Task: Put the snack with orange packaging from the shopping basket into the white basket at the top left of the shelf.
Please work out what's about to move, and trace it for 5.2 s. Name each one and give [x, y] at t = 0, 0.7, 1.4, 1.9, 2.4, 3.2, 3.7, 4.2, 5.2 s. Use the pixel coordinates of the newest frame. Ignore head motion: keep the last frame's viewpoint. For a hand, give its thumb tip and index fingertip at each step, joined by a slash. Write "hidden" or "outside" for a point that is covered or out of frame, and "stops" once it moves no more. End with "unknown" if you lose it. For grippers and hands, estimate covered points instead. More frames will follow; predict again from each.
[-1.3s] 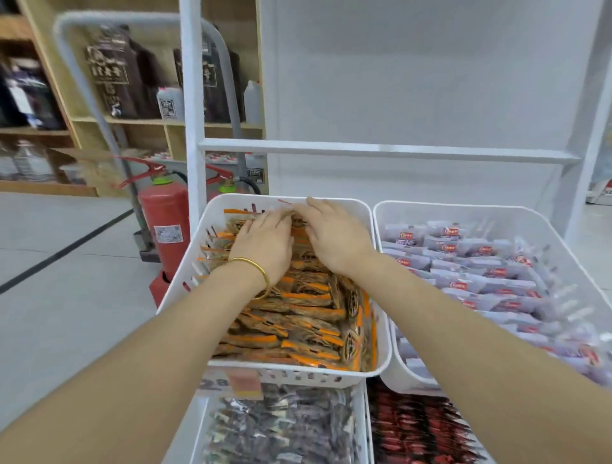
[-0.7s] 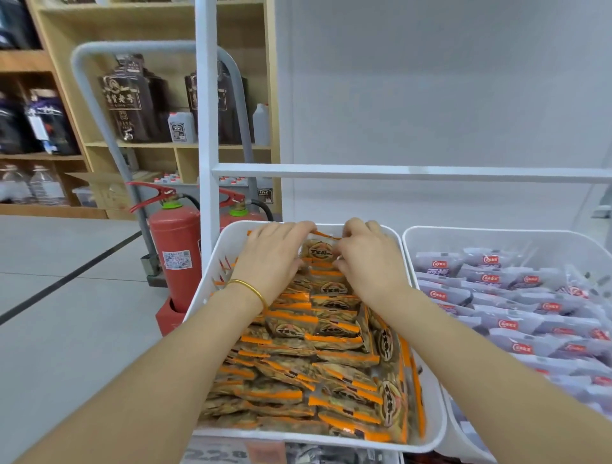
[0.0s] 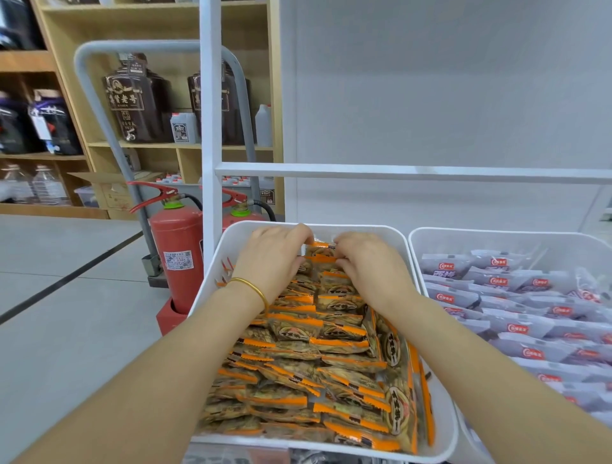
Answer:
orange snack packet: [321, 253] [324, 253] [320, 258] [332, 261] stops
left hand: [307, 250]/[311, 231] [311, 251]/[314, 241] [304, 246]/[301, 249] [305, 263]/[312, 241] [303, 266]/[306, 236] [358, 341]/[354, 302] [379, 357]/[378, 312] [503, 375]/[490, 305] outside
right hand: [338, 255]/[337, 257] [339, 249]/[335, 249] [336, 251]/[330, 251] [322, 268]/[334, 241] [340, 253]/[350, 226] [416, 400]/[414, 360] [398, 405]/[394, 384] [540, 358]/[534, 315] unknown

